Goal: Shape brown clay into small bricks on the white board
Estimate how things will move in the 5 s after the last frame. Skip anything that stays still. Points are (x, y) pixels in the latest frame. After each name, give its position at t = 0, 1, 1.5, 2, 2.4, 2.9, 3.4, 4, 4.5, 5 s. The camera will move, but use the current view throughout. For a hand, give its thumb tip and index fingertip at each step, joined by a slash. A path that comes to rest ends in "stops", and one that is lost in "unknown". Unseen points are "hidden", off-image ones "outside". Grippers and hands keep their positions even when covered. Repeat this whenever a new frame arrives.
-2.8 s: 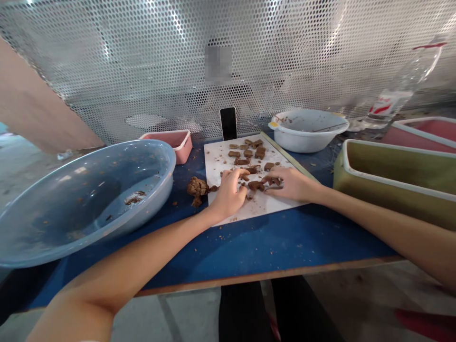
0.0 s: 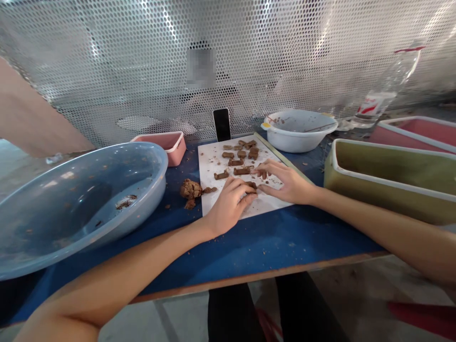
left hand: (256, 195)/(256, 197) (230, 183)/(239, 177) (229, 185)/(237, 179) (229, 187)/(236, 179) (232, 189)/(240, 181) stops
right hand: (259, 186)/(250, 175) (262, 174)/(270, 183) (262, 171)/(266, 183) (259, 179)/(258, 179) (260, 183)/(251, 173) (260, 180)/(254, 179) (261, 178)/(264, 185) (259, 180)/(263, 173) (262, 176)/(257, 171) (262, 176)/(262, 176)

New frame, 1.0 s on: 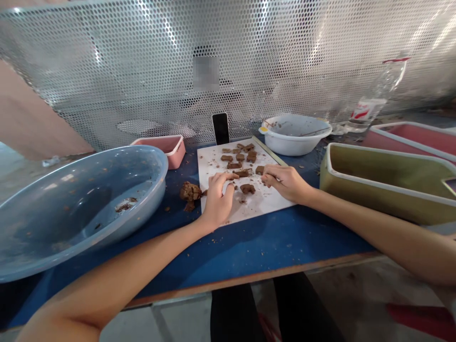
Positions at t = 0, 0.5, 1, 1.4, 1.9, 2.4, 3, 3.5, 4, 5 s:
right hand: (260, 176)/(268, 186) (260, 174)/(264, 185) (258, 181)/(256, 182) (258, 185)/(249, 176) (258, 183)/(252, 182) (259, 181)/(262, 187) (257, 182)/(261, 176) (260, 179)/(255, 174) (260, 178)/(260, 179) (259, 183)/(258, 183)

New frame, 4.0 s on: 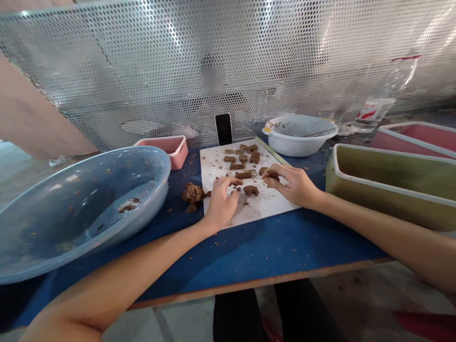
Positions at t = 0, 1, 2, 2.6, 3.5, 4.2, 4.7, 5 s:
left hand: (232, 193)/(241, 187) (232, 193)/(241, 187) (233, 193)/(241, 187) (242, 196)/(245, 189) (235, 195)/(244, 190) stops
right hand: (265, 180)/(265, 180) (264, 184)/(262, 185) (264, 185)/(259, 186) (264, 196)/(257, 196) (262, 205)/(253, 210) (256, 208)/(254, 207) (253, 203)/(252, 203) (253, 204)/(254, 203)

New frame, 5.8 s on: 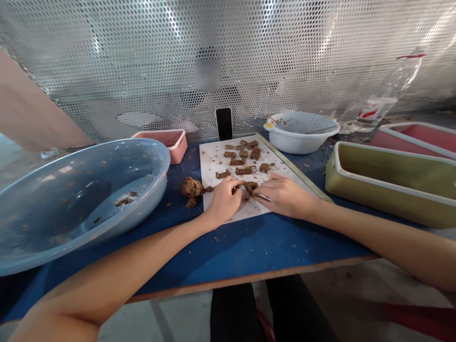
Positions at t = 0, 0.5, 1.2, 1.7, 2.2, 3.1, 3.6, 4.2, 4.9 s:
right hand: (254, 196)/(256, 199) (254, 194)/(258, 199) (254, 193)/(258, 198) (253, 192)/(260, 197) (253, 191)/(261, 196) (253, 192)/(261, 197) (261, 170)/(262, 171) (251, 182)/(255, 186) (252, 184)/(256, 187)

